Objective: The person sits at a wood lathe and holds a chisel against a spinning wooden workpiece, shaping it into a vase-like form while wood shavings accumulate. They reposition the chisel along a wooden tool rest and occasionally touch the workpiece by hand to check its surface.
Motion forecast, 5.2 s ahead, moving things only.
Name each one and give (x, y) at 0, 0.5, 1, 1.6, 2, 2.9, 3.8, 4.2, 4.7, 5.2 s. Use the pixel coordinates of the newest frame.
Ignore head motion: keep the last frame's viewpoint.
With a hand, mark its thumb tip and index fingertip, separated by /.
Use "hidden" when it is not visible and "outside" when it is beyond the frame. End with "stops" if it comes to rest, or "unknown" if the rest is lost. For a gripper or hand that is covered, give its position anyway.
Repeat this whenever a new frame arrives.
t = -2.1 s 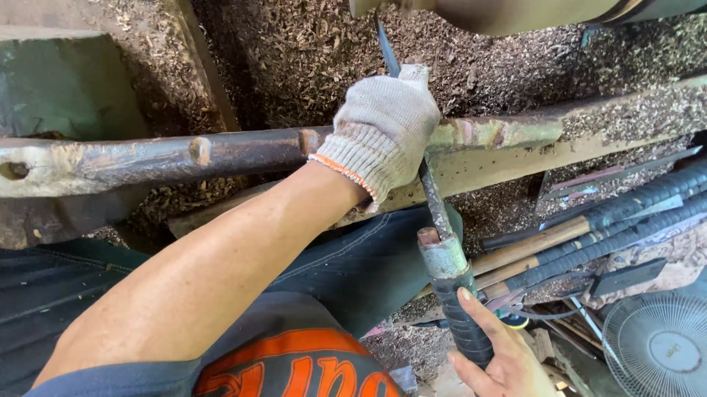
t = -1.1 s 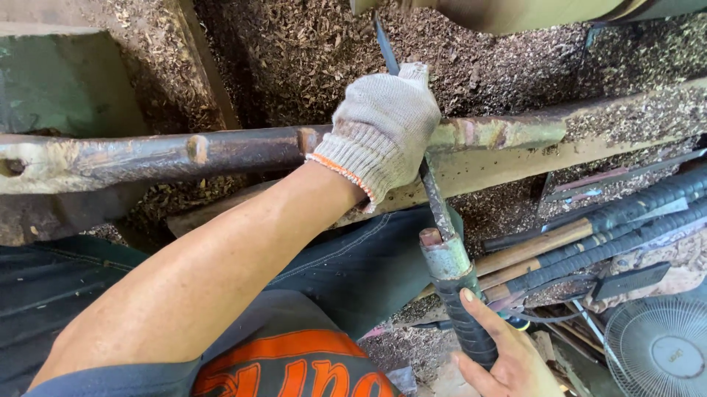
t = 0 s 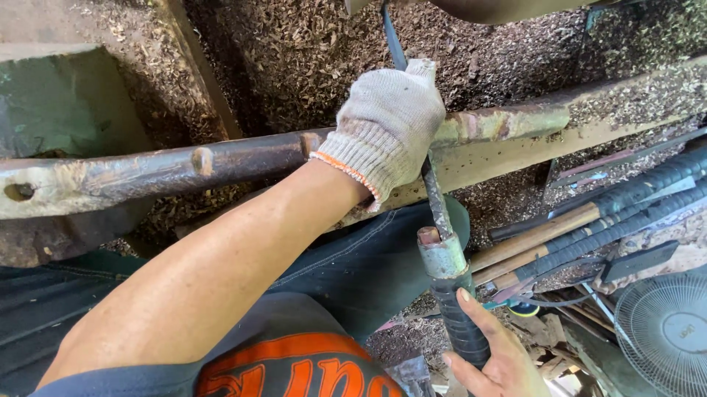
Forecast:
long chisel with black-wrapped handle: (442, 223) (467, 214) (470, 209) (468, 205) (465, 206) (448, 217) (462, 208) (468, 205) stops
left hand: (413, 126)/(411, 85) (417, 123)/(408, 81) (418, 127)/(411, 101) (415, 123)/(413, 101) (414, 124)/(411, 93) (412, 139)/(410, 100) (418, 130)/(414, 90) (419, 120)/(418, 96) (420, 123)/(418, 107) (421, 128)/(419, 108)
right hand: (451, 360)/(463, 297) (496, 353)/(495, 285) (506, 347)/(504, 282) (502, 341)/(506, 280) (496, 342)/(500, 279) (463, 353)/(474, 291) (487, 342)/(493, 281) (499, 337)/(502, 274) (509, 338)/(511, 270) (502, 336)/(503, 269)

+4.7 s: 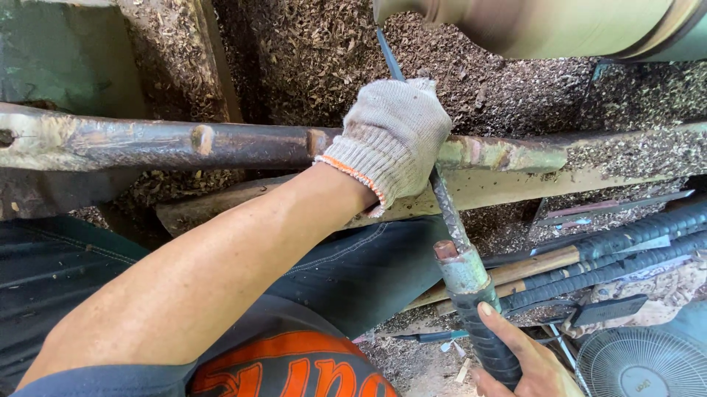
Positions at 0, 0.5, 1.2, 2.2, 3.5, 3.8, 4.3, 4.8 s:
long chisel with black-wrapped handle: (457, 233) (455, 233) (443, 238) (408, 258) (379, 227) (381, 218) stops
left hand: (417, 151)/(417, 135) (418, 155)/(418, 135) (413, 161)/(418, 133) (421, 19)/outside (408, 140)/(410, 122) (384, 154)/(395, 129) (381, 154)/(385, 131) (381, 151)/(390, 127)
right hand: (479, 374)/(488, 305) (472, 371)/(480, 303) (449, 380)/(464, 319) (399, 378)/(430, 329) (333, 374)/(387, 293) (329, 362)/(390, 286) (347, 354)/(398, 279) (343, 354)/(396, 282)

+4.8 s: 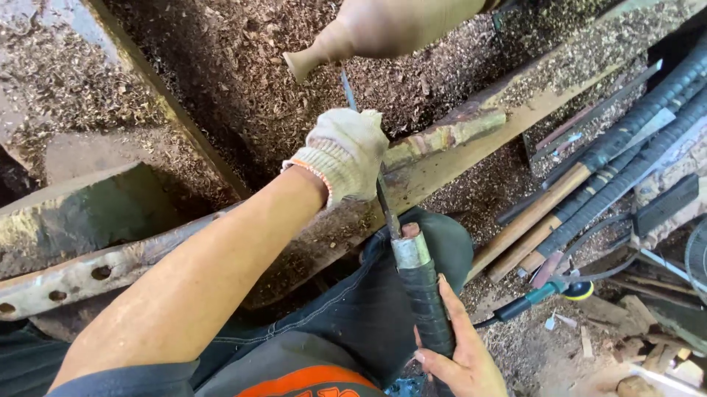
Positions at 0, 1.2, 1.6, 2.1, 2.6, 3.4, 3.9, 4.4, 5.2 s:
long chisel with black-wrapped handle: (394, 228) (404, 224) (403, 224) (391, 232) (399, 229) (412, 222) (402, 230) (400, 231) (420, 223)
left hand: (366, 180)/(363, 158) (372, 178)/(365, 152) (369, 177)/(363, 161) (367, 185)/(366, 156) (370, 188)/(365, 159) (376, 182)/(370, 161) (372, 187)/(370, 160) (371, 191)/(365, 162) (385, 185)/(377, 160)
right hand: (418, 359)/(439, 277) (434, 349)/(456, 273) (430, 351)/(454, 274) (402, 365)/(436, 290) (424, 356)/(452, 279) (445, 347)/(465, 267) (420, 360)/(451, 286) (417, 360)/(449, 288) (456, 346)/(476, 270)

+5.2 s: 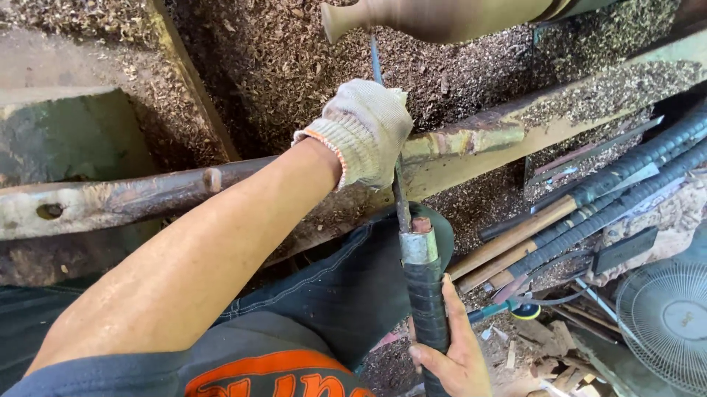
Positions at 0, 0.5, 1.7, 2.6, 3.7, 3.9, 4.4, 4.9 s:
long chisel with black-wrapped handle: (404, 221) (402, 222) (392, 227) (407, 220) (397, 222) (400, 222) (407, 221) (426, 243)
left hand: (379, 172)/(377, 143) (376, 171)/(374, 143) (367, 179)/(366, 147) (373, 169)/(371, 141) (371, 175)/(366, 144) (371, 173)/(369, 142) (370, 172)/(373, 138) (364, 79)/(362, 34)
right hand: (412, 352)/(446, 279) (409, 355)/(441, 280) (391, 362)/(428, 288) (424, 350)/(449, 275) (408, 356)/(438, 280) (412, 354)/(443, 279) (447, 353)/(454, 284) (478, 378)/(468, 304)

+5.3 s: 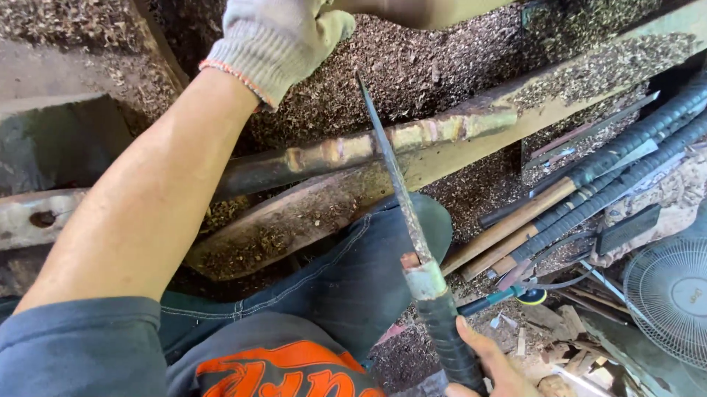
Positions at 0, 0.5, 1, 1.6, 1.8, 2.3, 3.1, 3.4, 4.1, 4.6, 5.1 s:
long chisel with black-wrapped handle: (421, 247) (413, 208) (417, 208) (413, 210) (410, 212) (404, 218) (390, 225) (384, 226) (373, 227) (374, 223) (379, 221)
left hand: (347, 19)/(317, 13) (359, 140)/(382, 98) (367, 149)/(356, 104) (367, 146)/(356, 102) (366, 155)/(356, 105) (366, 151)/(363, 121) (364, 156)/(368, 140) (364, 158)/(368, 140) (351, 167)/(357, 149) (354, 167)/(361, 146) (354, 172)/(360, 143)
right hand: (454, 388)/(461, 320) (461, 352)/(468, 271) (466, 349)/(467, 268) (454, 348)/(460, 278) (446, 351)/(453, 276) (427, 369)/(445, 290) (396, 381)/(424, 296) (383, 385)/(414, 299) (349, 391)/(394, 309) (348, 382)/(395, 304) (369, 377)/(405, 297)

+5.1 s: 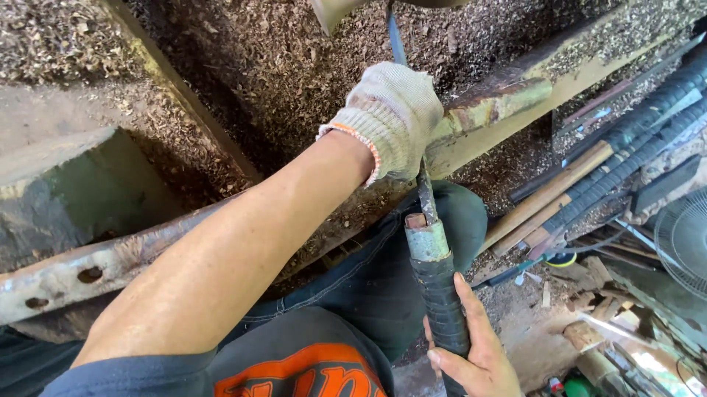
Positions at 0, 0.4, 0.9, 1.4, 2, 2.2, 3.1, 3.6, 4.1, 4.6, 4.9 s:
long chisel with black-wrapped handle: (429, 210) (434, 206) (440, 201) (447, 196) (453, 193) (454, 191) (459, 189) (454, 193) (450, 201) (443, 208) (437, 214)
left hand: (401, 163)/(403, 132) (403, 162)/(404, 130) (408, 159)/(404, 128) (410, 153)/(405, 125) stops
right hand: (432, 358)/(457, 279) (443, 347)/(464, 273) (458, 334)/(475, 265) (475, 326)/(485, 259) (493, 319)/(493, 246) (501, 318)/(499, 245) (512, 316)/(507, 242) (497, 320)/(497, 248) (483, 337)/(492, 265) (461, 353)/(479, 273) (445, 366)/(468, 284)

